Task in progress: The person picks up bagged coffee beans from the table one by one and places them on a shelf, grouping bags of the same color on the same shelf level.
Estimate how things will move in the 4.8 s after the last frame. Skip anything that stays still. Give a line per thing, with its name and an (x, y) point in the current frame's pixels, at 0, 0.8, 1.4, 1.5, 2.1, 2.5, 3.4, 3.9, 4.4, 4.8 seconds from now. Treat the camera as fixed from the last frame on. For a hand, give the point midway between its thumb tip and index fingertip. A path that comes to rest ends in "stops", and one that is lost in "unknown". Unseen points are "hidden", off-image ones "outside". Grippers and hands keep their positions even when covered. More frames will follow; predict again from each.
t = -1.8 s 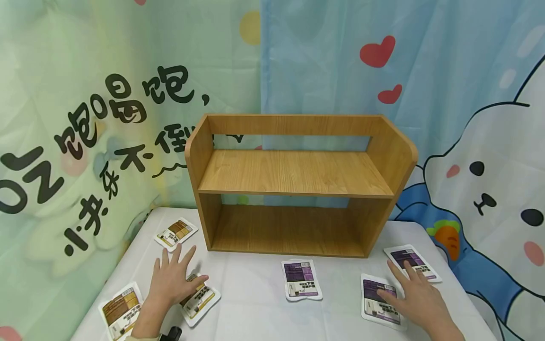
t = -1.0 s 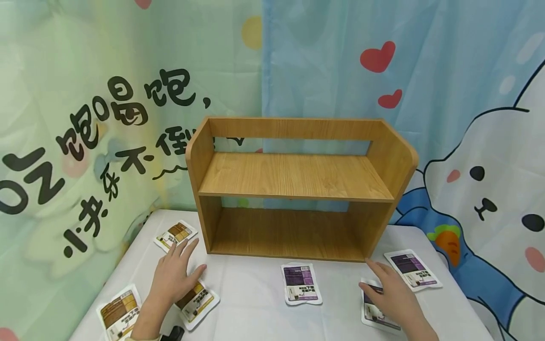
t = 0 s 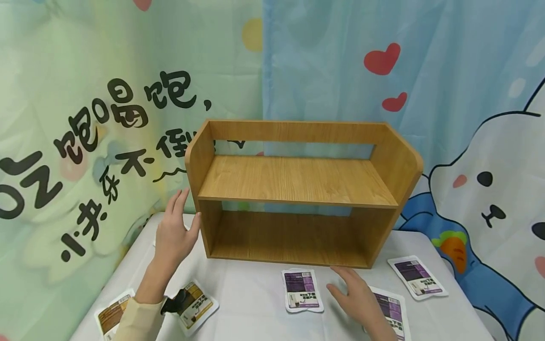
purple and white coffee bag: (302, 290) (302, 290) (301, 290) (301, 290) (294, 282) (283, 265) (262, 178) (248, 169) (242, 171) (238, 173)
left hand: (217, 198) (217, 155) (221, 147) stops
right hand: (343, 268) (322, 275) (318, 279) (317, 280) (307, 272) (298, 256) (279, 175) (266, 165) (260, 166) (259, 171)

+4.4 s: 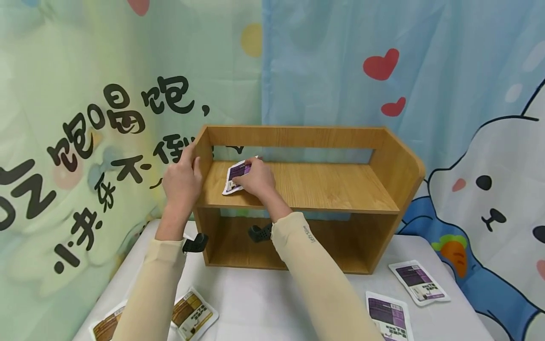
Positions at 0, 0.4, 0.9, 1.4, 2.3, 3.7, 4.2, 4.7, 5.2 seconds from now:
purple and white coffee bag: (388, 320) (388, 320) (388, 320) (388, 320) (388, 320) (387, 316) (384, 316) (381, 316) (370, 298)
right hand: (260, 171) (258, 176) (259, 180) (259, 180) (315, 235) (392, 303) unknown

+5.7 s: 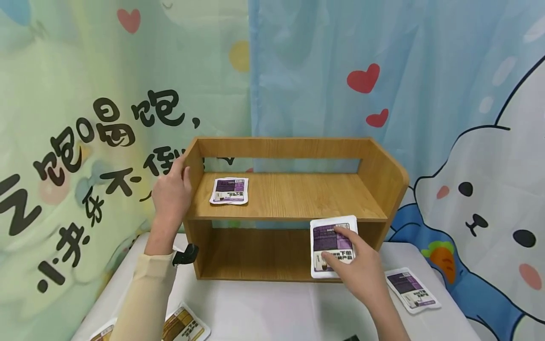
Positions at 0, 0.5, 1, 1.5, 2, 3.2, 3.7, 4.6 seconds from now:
purple and white coffee bag: (334, 246) (305, 201) (292, 179) (285, 180) (282, 187) stops
right hand: (343, 234) (317, 194) (305, 173) (298, 175) (298, 180) (301, 178) (352, 179) (434, 262)

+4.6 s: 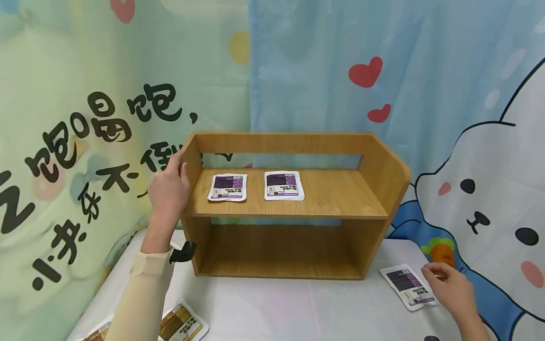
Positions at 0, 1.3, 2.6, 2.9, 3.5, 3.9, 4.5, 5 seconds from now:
purple and white coffee bag: (409, 286) (406, 289) (397, 291) (386, 271) (360, 207) (341, 178) (332, 179) (331, 181)
right hand: (434, 260) (414, 277) (403, 272) (394, 251) (371, 195) (354, 171) (347, 172) (344, 175)

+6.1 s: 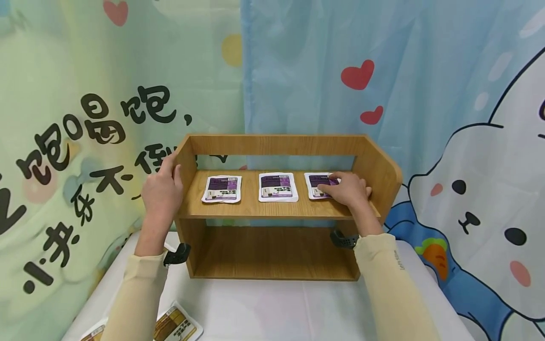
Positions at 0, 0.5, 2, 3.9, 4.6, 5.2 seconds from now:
brown and white coffee bag: (175, 328) (175, 328) (175, 328) hidden (195, 306) (211, 285)
left hand: (203, 159) (203, 159) (182, 209) unknown
right hand: (339, 180) (351, 170) (394, 162) stops

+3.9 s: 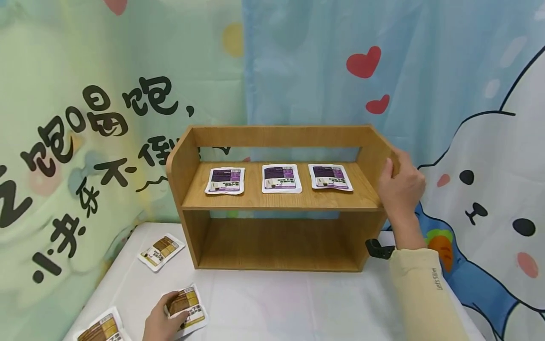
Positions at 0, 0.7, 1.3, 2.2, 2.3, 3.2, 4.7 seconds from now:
brown and white coffee bag: hidden (200, 297) (215, 277) (228, 241) stops

